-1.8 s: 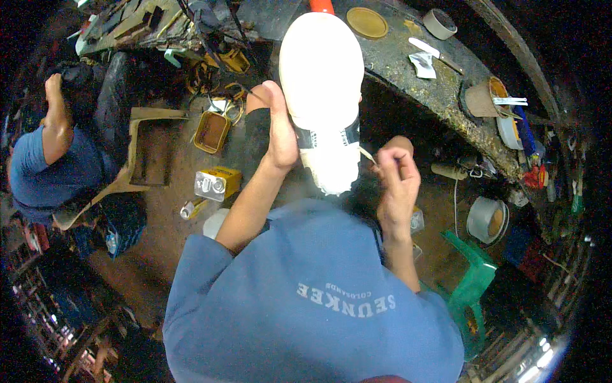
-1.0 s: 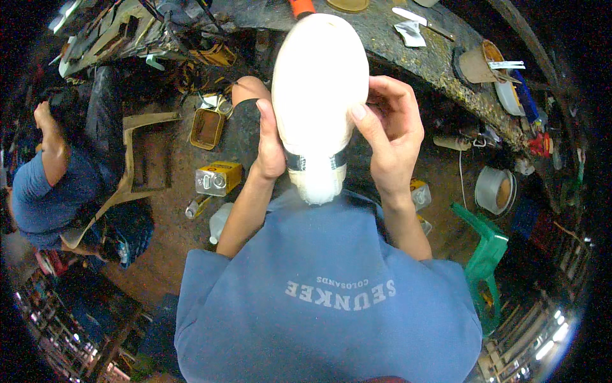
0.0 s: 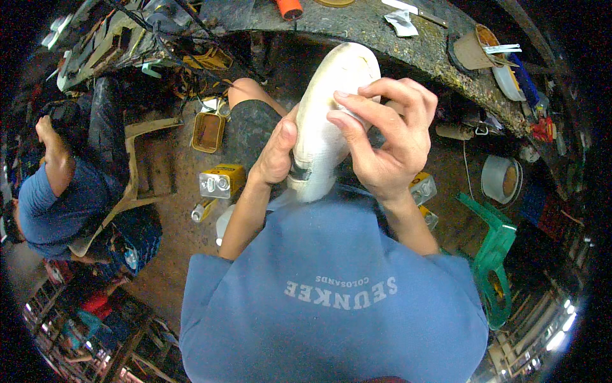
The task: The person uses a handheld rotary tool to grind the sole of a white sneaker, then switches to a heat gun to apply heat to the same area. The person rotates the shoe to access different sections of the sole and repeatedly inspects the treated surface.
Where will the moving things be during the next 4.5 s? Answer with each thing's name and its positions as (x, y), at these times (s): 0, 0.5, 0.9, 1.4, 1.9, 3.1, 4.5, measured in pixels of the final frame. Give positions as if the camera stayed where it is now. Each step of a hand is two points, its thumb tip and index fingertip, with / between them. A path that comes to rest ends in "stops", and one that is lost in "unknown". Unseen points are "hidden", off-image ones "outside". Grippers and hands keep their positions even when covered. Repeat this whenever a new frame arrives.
white sneaker with black trim: (330, 120) (327, 119) (322, 121) (273, 98) (277, 117) (276, 127) (276, 139)
left hand: (283, 122)/(326, 99) (315, 130)/(324, 102) (268, 111)/(317, 99) (209, 105)/(262, 68) (205, 109)/(260, 70) (206, 117)/(262, 81) (200, 115)/(269, 81)
right hand: (338, 113)/(350, 94) (338, 112)/(347, 107) (372, 108)/(374, 115) (311, 162)/(320, 104) (317, 169)/(318, 105) (314, 150)/(317, 123) (312, 159)/(318, 128)

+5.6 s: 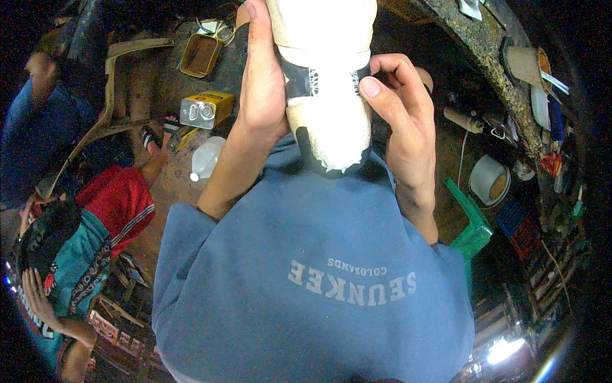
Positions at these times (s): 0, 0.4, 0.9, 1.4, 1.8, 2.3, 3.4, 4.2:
white sneaker with black trim: (325, 62) (322, 61) (315, 60) (299, 55) (285, 52) (320, 40) (395, 24) outside
left hand: (242, 7)/outside (246, 6)/outside (241, 11)/(309, 6) (222, 12)/outside (199, 33)/(264, 2) (217, 26)/(292, 1) (272, 164)/(282, 132) (403, 89)/outside
right hand: (360, 82)/(366, 74) (358, 81)/(359, 73) (356, 90)/(352, 65) (330, 153)/(342, 58) (322, 145)/(341, 39) (369, 96)/(389, 21) (436, 95)/(458, 44) (476, 134)/(470, 47)

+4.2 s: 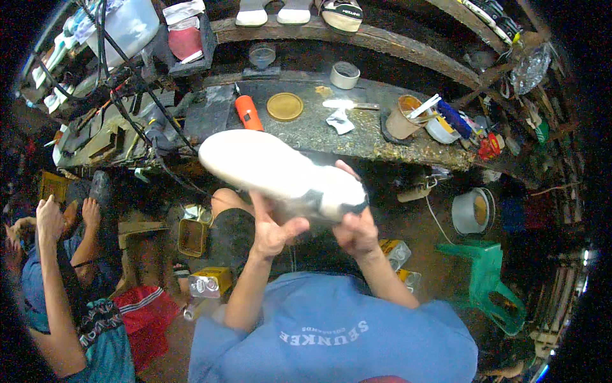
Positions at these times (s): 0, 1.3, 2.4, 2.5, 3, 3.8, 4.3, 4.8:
white sneaker with black trim: (282, 175) (387, 14) stops
white sneaker with black trim: (341, 14) (341, 14) (357, 37) (356, 68) (169, 234) (162, 260) stops
gray heat gun with yellow dial: (170, 126) (170, 126) (170, 126) (170, 126) (170, 126) (170, 126) (174, 113) (144, 107)
left hand: (303, 224)/(265, 162) (285, 212)/(290, 222) (283, 208)/(294, 218) (287, 211)/(298, 205) (191, 259)/(188, 218) (177, 271)/(174, 250) (185, 269)/(181, 244) (189, 269)/(182, 245)
right hand: (355, 217)/(341, 164) (383, 21)/(395, 11) (395, 75)/(401, 63) (417, 124)/(405, 107) (218, 196)/(210, 177) (118, 131)/(123, 121) (163, 118)/(169, 107) (155, 116)/(157, 108)

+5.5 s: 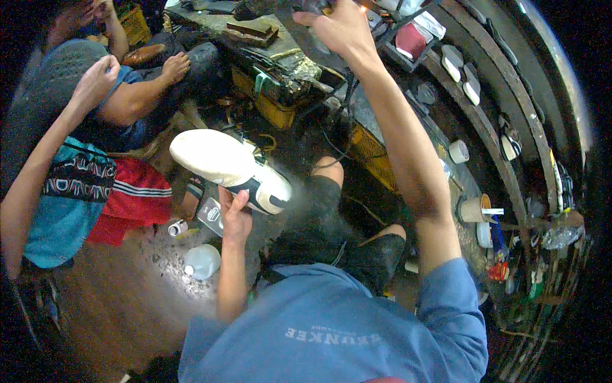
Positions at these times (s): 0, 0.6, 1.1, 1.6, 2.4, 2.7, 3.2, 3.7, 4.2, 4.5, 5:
white sneaker with black trim: (232, 169) (244, 145) (265, 150) (370, 195) (446, 163) stops
gray heat gun with yellow dial: (320, 13) (305, 18) (324, 27) outside (329, 24) (287, 10) (272, 25) (253, 58) (298, 68) (314, 74) (392, 94)
left hand: (244, 193)/(232, 167) (250, 182)/(250, 142) (262, 174)/(269, 144) (365, 189)/(363, 162) (361, 127)/(355, 113) (308, 16)/(311, 18) (290, 29)/(280, 32) (278, 53)/(270, 55) (319, 72)/(316, 75) (334, 81)/(328, 94) (298, 81)/(292, 81)
right hand: (303, 14)/(328, 4) (301, 5)/(310, 7) (314, 0)/outside (284, 16)/outside (314, 15)/outside (308, 18)/(319, 5) (390, 54)/(393, 40) (333, 95)/(334, 79) (331, 90)/(341, 71) (335, 90)/(337, 83) (396, 127)/(406, 113)

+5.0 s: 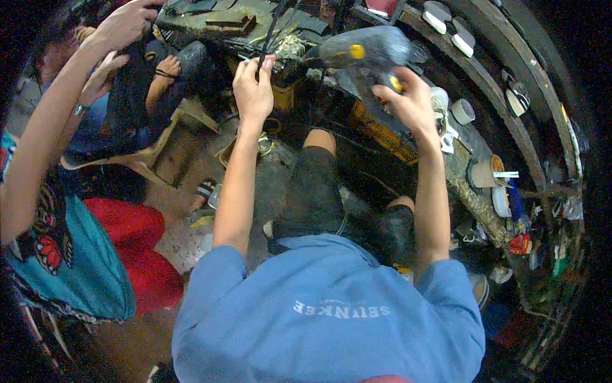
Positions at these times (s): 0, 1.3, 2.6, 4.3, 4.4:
white sneaker with black trim: (441, 115) (447, 121) (315, 140) (329, 147) (329, 147)
gray heat gun with yellow dial: (368, 56) (519, 213) (471, 173) (444, 146) (444, 146)
left hand: (271, 61)/(267, 62) (440, 152)/(434, 120) (294, 137)/(298, 126) (313, 146)/(311, 135) (313, 146)/(311, 135)
right hand: (378, 88)/(389, 73) (497, 272)/(508, 235) (494, 231)/(491, 220) (487, 176)/(481, 165) (487, 176)/(481, 165)

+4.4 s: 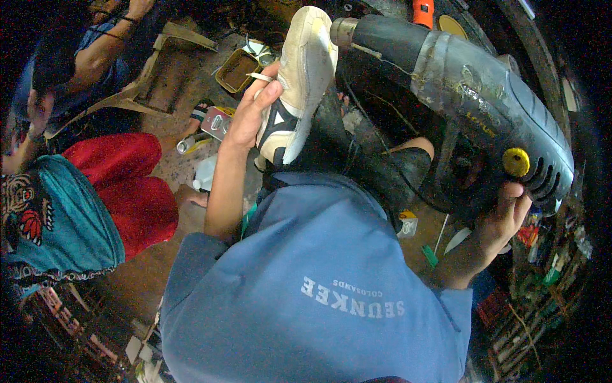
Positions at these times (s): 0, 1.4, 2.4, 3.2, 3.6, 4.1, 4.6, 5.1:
white sneaker with black trim: (298, 84) (270, 76) (267, 62) (257, 57) (252, 55) (259, 63) (263, 70) (267, 72)
gray heat gun with yellow dial: (473, 110) (429, 126) (426, 140) (412, 158) (409, 154) (417, 147) (424, 139) (433, 133)
left hand: (278, 81)/(285, 62) (244, 64)/(262, 50) (238, 33)/(263, 26) unknown
right hand: (519, 183)/(516, 158) (472, 198)/(483, 166) (449, 205)/(465, 183) (428, 225)/(450, 206) (438, 209)/(443, 198) (441, 207)/(448, 191) (451, 202)/(459, 182) (460, 198)/(464, 176)

